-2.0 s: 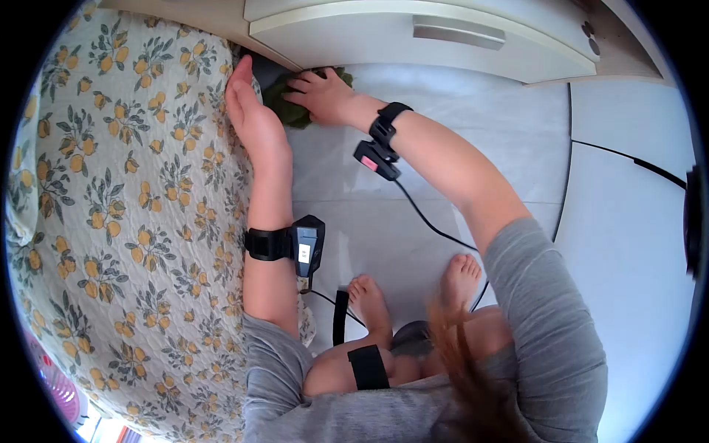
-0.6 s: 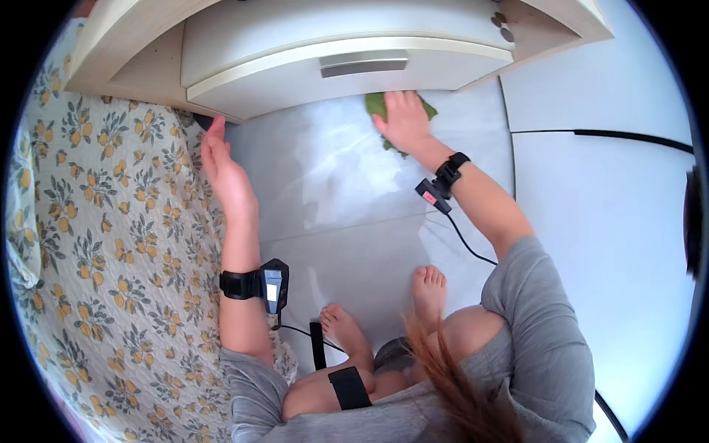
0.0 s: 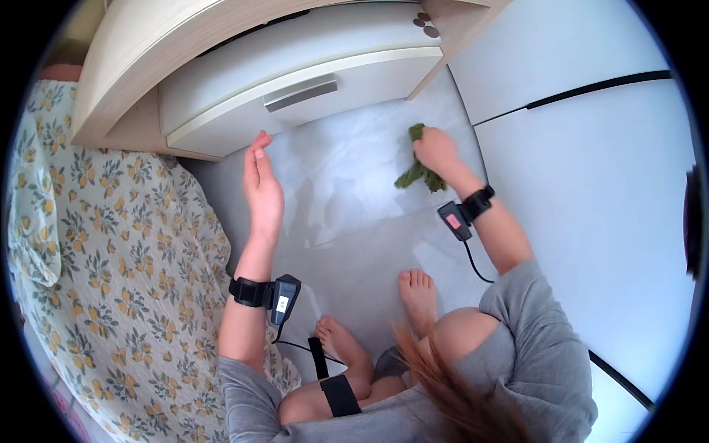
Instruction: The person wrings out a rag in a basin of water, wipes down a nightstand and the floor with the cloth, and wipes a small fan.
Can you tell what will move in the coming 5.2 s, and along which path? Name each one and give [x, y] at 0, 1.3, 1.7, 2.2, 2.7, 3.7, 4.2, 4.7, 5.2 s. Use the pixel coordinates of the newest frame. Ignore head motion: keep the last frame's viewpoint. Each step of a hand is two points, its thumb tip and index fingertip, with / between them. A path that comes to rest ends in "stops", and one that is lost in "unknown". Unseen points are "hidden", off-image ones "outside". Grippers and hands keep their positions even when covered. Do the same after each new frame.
green cleaning cloth: [419, 166] [390, 189] [494, 256] hidden hidden hidden hidden hidden hidden
left hand: [256, 147]/[269, 134] [285, 184]/[293, 191] [308, 260]/[320, 264] unknown
right hand: [414, 136]/[424, 129] [399, 188]/[396, 183] [505, 253]/[492, 247] unknown

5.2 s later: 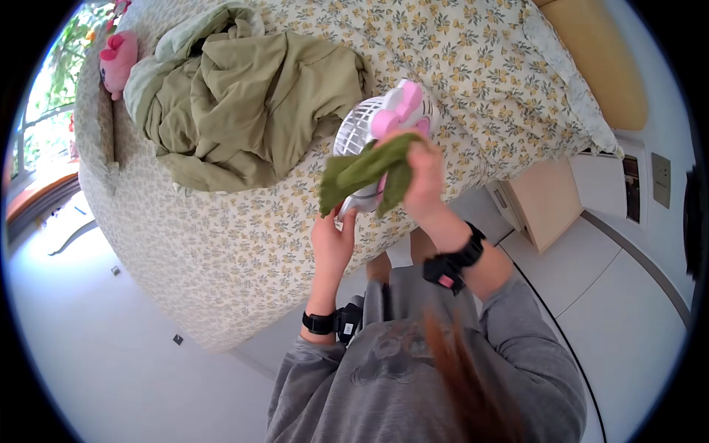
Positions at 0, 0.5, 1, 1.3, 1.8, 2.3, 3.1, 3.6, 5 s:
green cleaning cloth: [368, 173] [458, 130] [339, 102] [366, 94] [348, 112] [369, 115] [381, 107] [405, 106] [400, 155]
pink and white Hello Kitty fan: [382, 138] [365, 155] [372, 161] [369, 160] [354, 168] [349, 166] [348, 167] [349, 172] [336, 161]
left hand: [351, 207]/[343, 195] [333, 169]/[314, 155] [358, 175]/[334, 157] [350, 184]/[332, 170] [311, 185]/[298, 174] [296, 174]/[286, 169] [292, 174]/[283, 167] [298, 183]/[283, 173] [279, 161]/[288, 161]
right hand: [415, 147]/[392, 141] [485, 132]/[469, 118] [350, 130]/[336, 105] [366, 85]/[364, 80] [328, 133]/[323, 116] [381, 134]/[374, 119] [363, 86]/[365, 82] [402, 102]/[398, 93] [402, 174]/[391, 153]

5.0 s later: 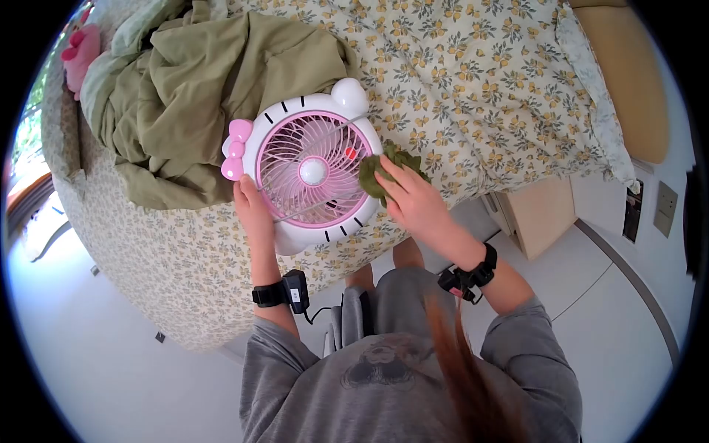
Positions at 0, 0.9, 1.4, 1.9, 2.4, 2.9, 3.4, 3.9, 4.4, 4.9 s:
green cleaning cloth: [388, 172] [402, 176] [416, 178] [376, 204] [384, 194] [362, 211] [374, 212] [426, 197] [317, 127] [384, 145]
pink and white Hello Kitty fan: [310, 168] [315, 162] [321, 165] [324, 163] [326, 161] [328, 160] [328, 164] [325, 166] [328, 172] [332, 173]
left hand: [241, 175]/[252, 172] [242, 169]/[255, 165] [249, 177]/[264, 172] [251, 174]/[265, 170] [256, 168]/[270, 168] [260, 169]/[266, 169] [259, 170]/[268, 168] [254, 173]/[268, 168] [268, 180]/[268, 170] [271, 172]/[269, 161]
right hand: [389, 194]/[377, 169] [411, 197]/[403, 171] [419, 139]/[419, 143] [356, 241]/[348, 219] [383, 223]/[371, 205] [336, 246]/[319, 230] [373, 245]/[352, 236] [429, 207]/[425, 188] [310, 153]/[293, 144] [394, 164]/[379, 146]

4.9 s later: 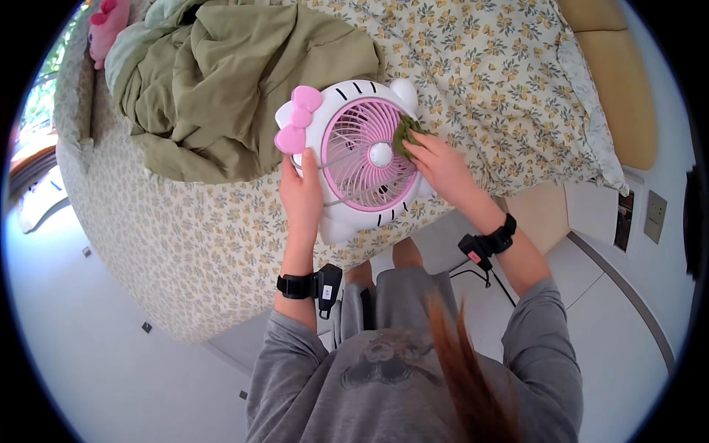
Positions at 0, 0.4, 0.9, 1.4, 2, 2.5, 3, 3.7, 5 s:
green cleaning cloth: [407, 136] [382, 152] [398, 178] [420, 144] [389, 96] [503, 157] [396, 180] [399, 173] [230, 244]
pink and white Hello Kitty fan: [360, 155] [363, 148] [355, 149] [353, 153] [361, 155] [381, 176] [358, 208] [340, 228] [291, 258]
left hand: [306, 146]/[300, 139] [309, 137]/[302, 131] [302, 141]/[296, 136] [301, 148]/[297, 140] [316, 145]/[307, 135] [364, 202]/[354, 168] [370, 256]/[378, 229] [343, 260]/[338, 255] [257, 260]/[246, 245]
right hand: [414, 154]/[403, 137] [375, 183]/[361, 166] [386, 209]/[372, 197] [425, 144]/[430, 124] [381, 128]/[376, 109] [513, 153]/[510, 137] [412, 203]/[403, 177] [402, 178]/[396, 155] [250, 250]/[236, 250]

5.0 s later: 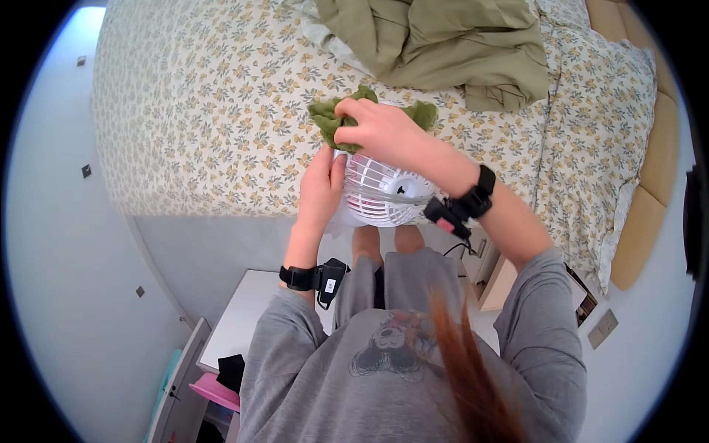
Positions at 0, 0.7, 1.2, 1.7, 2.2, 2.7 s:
green cleaning cloth: [346, 116] [353, 98] [397, 98] [378, 112] [419, 100] [419, 106]
pink and white Hello Kitty fan: [383, 177] [377, 164] [388, 158] [394, 161] [399, 160] [402, 161]
left hand: [342, 156]/[335, 132] [339, 138]/[337, 117] [359, 131]/[358, 109] [362, 133]/[362, 110] [373, 133]/[369, 122] [384, 129]/[370, 126]
right hand: [361, 139]/[351, 128] [366, 107]/[359, 96] [400, 111]/[392, 99] [383, 123]/[378, 118] [412, 108]/[405, 90] [412, 117]/[405, 95]

